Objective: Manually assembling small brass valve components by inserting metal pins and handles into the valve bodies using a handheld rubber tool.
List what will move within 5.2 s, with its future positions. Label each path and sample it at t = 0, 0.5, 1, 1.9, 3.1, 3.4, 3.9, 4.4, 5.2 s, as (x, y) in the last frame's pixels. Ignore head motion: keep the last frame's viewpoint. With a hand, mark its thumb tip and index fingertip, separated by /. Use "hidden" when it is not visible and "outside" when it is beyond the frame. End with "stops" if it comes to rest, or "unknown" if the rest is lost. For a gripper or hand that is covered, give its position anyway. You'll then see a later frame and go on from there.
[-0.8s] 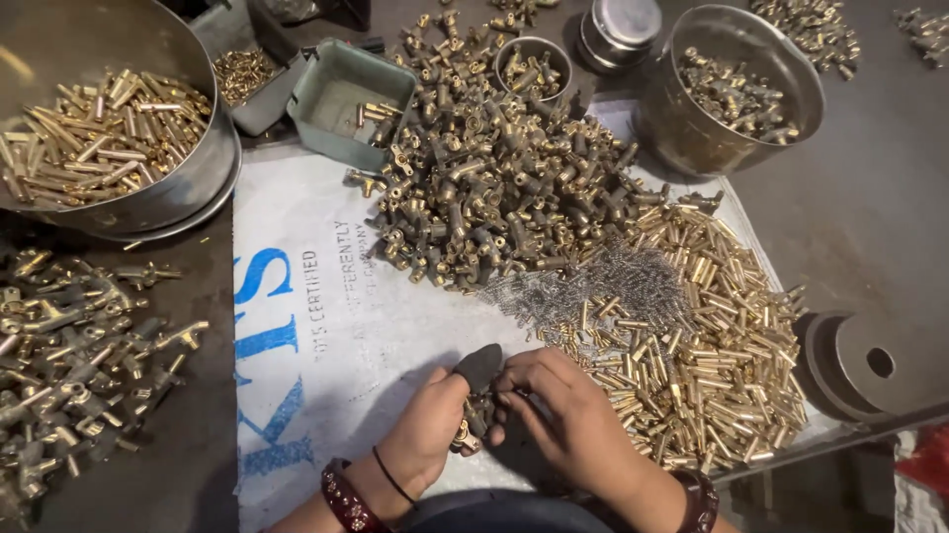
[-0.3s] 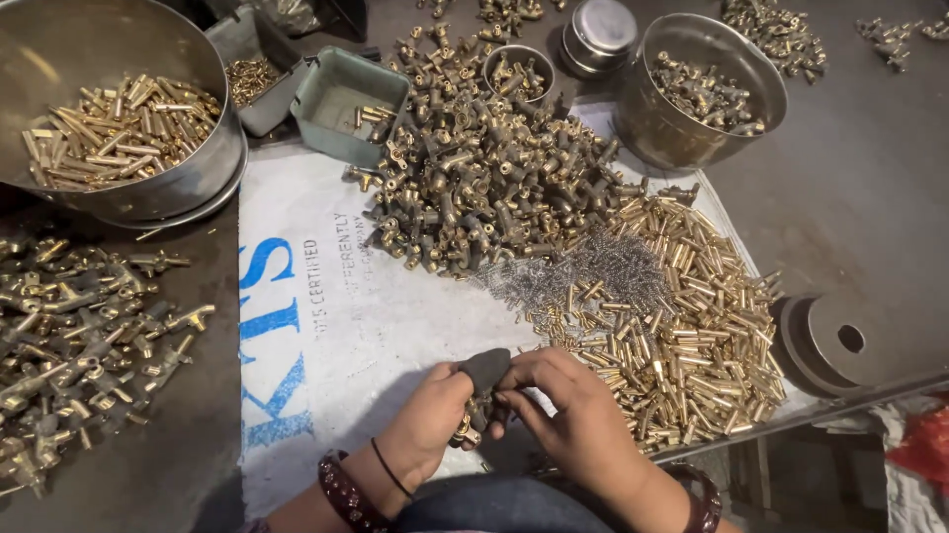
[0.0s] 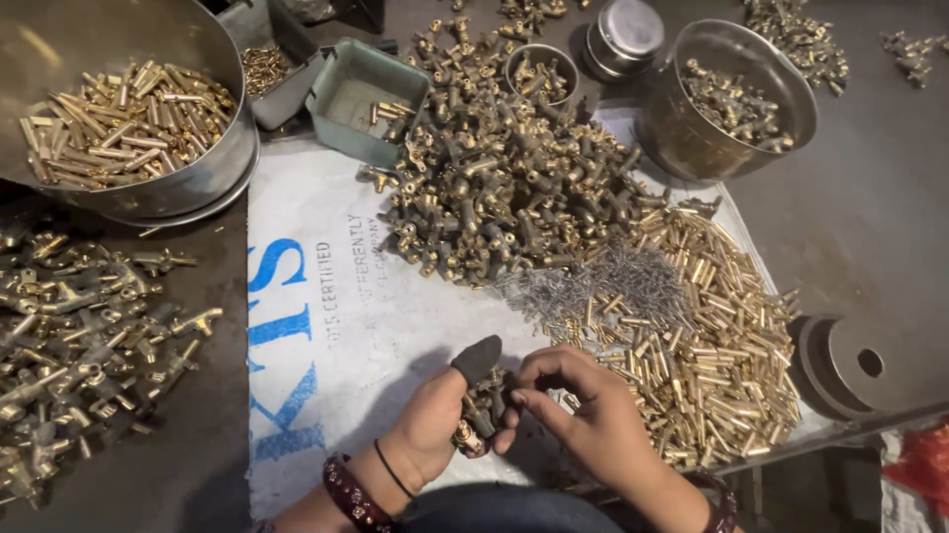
black rubber tool: (477, 358) (489, 379) (464, 361) (477, 389) (452, 355) (462, 358) (424, 272) (385, 186) (452, 320)
bunch of brass valves: (483, 409) (471, 416) (455, 396) (469, 439) (463, 406) (461, 410) hidden hidden hidden
handful of brass valve bodies: hidden hidden hidden hidden hidden hidden hidden (410, 195) (468, 329)
left hand: (483, 344)/(509, 392) (487, 384)/(505, 375) (465, 365)/(480, 368) (481, 387)/(490, 395) (459, 342)/(483, 369) (466, 352)/(483, 377) (116, 332)/(100, 314) (377, 191)/(372, 150) (446, 321)/(443, 290)
right hand: (521, 400)/(525, 384) (536, 389)/(528, 360) (514, 308)/(499, 290) (504, 429)/(492, 413) (506, 398)/(503, 379) (493, 400)/(499, 384) (524, 394)/(529, 384) (535, 407)/(543, 395) (560, 375)/(558, 363)

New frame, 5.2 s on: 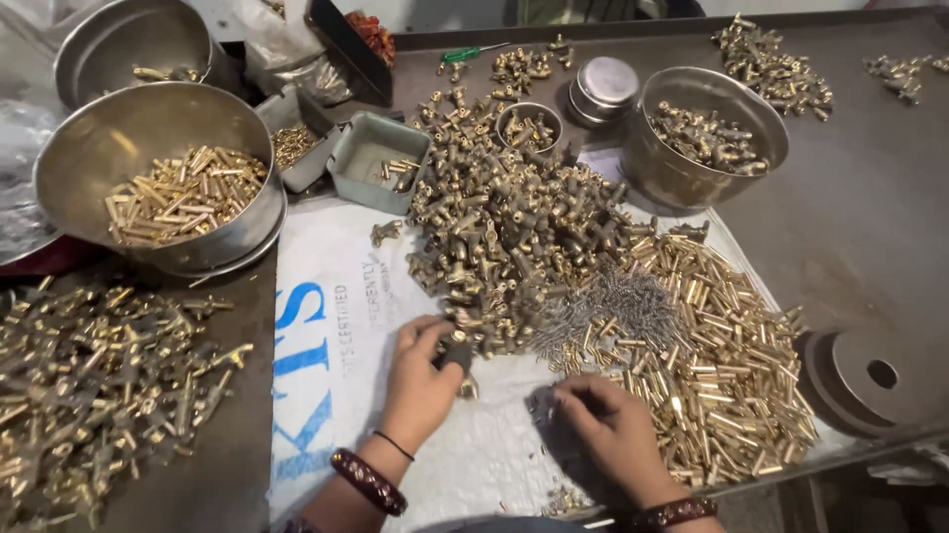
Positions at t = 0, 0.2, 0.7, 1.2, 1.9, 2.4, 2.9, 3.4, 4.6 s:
black rubber tool: (457, 354) (450, 380) (450, 398) (435, 417) (358, 342) (391, 354) (432, 388) (457, 427) (499, 436)
handful of brass valve bodies: (470, 361) (479, 399) (475, 412) (475, 412) hidden hidden hidden hidden hidden
single brass valve body: hidden hidden hidden (444, 393) (353, 319) (381, 337) (412, 373) (446, 405) (488, 416)
left hand: (451, 355)/(447, 327) (445, 393)/(455, 352) (439, 410)/(451, 373) (419, 428)/(443, 379) (366, 342)/(383, 312) (394, 359)/(405, 338) (429, 385)/(437, 351) (450, 428)/(470, 399) (488, 445)/(518, 422)
right hand: (562, 404)/(561, 393) (617, 365)/(613, 352) (565, 387)/(569, 378) (573, 392)/(574, 377) (446, 433)/(425, 414) (459, 436)/(448, 404) (445, 421)/(461, 407) (465, 393)/(464, 380) (564, 373)/(557, 353)

